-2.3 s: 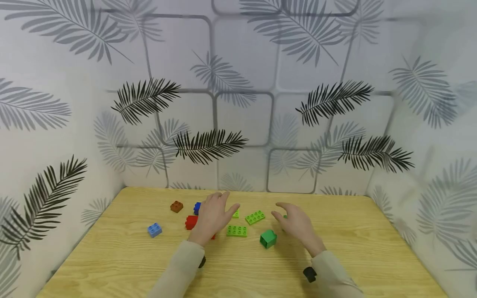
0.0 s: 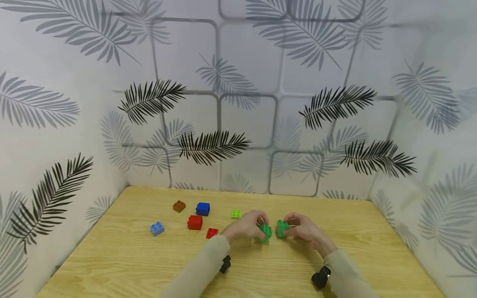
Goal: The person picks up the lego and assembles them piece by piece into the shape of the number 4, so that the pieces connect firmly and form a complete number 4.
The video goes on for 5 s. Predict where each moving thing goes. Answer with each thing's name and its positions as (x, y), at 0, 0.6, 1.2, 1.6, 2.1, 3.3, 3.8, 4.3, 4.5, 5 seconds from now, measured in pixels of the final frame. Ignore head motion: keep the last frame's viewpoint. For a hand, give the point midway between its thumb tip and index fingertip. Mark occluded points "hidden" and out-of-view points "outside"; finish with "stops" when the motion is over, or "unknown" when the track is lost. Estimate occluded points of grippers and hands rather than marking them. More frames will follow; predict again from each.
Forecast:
green square brick: (265, 233) (263, 223) (264, 220) (265, 224) (266, 226) stops
green square brick: (282, 229) (274, 233) (266, 236) (264, 239) stops
left hand: (265, 225) (264, 218) (266, 215) (266, 218) (267, 221) (266, 225) (259, 220) (252, 214) (254, 214) (254, 218)
right hand: (280, 221) (272, 225) (266, 226) (264, 228) (264, 229) (264, 218) stops

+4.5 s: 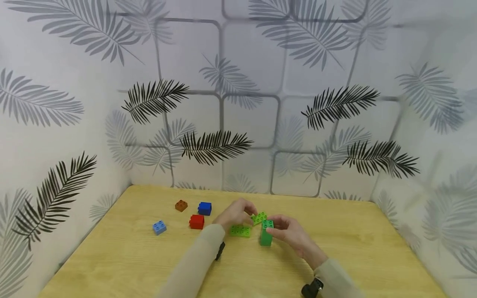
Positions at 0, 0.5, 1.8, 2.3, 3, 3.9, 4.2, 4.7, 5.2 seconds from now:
left hand: (255, 214) (255, 218) (254, 208) (261, 214) (267, 214) (268, 216) (267, 217) (257, 220) (246, 224)

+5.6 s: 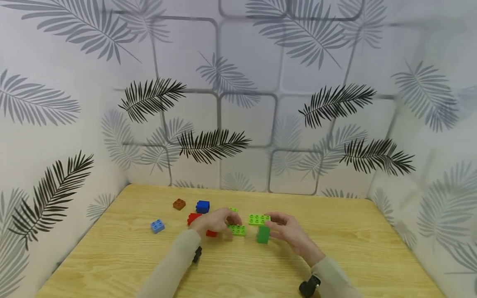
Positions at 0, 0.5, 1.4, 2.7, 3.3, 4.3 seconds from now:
long lime green plate: (238, 230) (237, 230) (238, 213) (251, 215) stops
left hand: (239, 225) (238, 225) (245, 208) (258, 211) stops

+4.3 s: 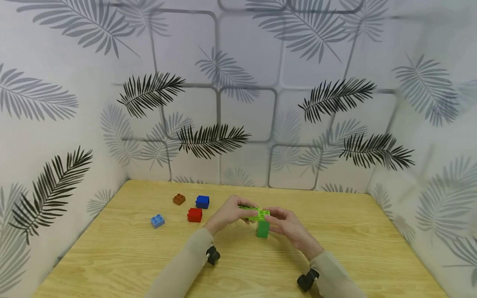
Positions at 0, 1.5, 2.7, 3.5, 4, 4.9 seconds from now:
small red plate: (211, 226) (211, 226) (211, 226) (211, 226) (216, 223) (228, 212)
left hand: (259, 206) (245, 211) (233, 200) (225, 219) (223, 220) (237, 208)

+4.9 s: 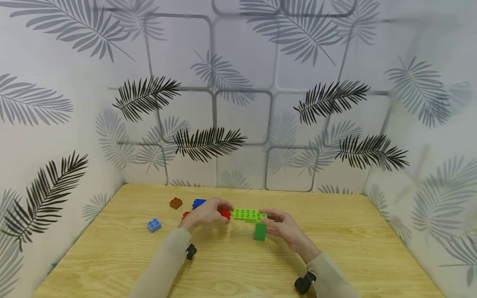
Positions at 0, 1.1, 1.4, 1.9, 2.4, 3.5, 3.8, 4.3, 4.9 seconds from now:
small red plate: (225, 215) (240, 221) stops
left hand: (234, 210) (246, 212) (247, 211) (245, 206) (241, 201) (232, 201) (232, 204) (231, 208) (232, 210)

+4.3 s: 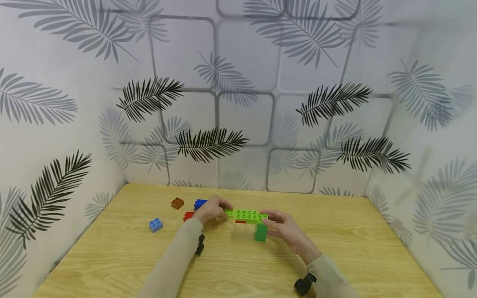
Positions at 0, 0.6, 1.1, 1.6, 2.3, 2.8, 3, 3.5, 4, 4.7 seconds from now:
small lime green plate: (230, 213) (230, 215) (229, 208) (234, 197) (242, 193) (251, 199) (257, 203) (263, 212) (263, 213) (263, 216)
left hand: (232, 208) (233, 210) (233, 203) (237, 192) (245, 190) (254, 195) (258, 199) (265, 209) stops

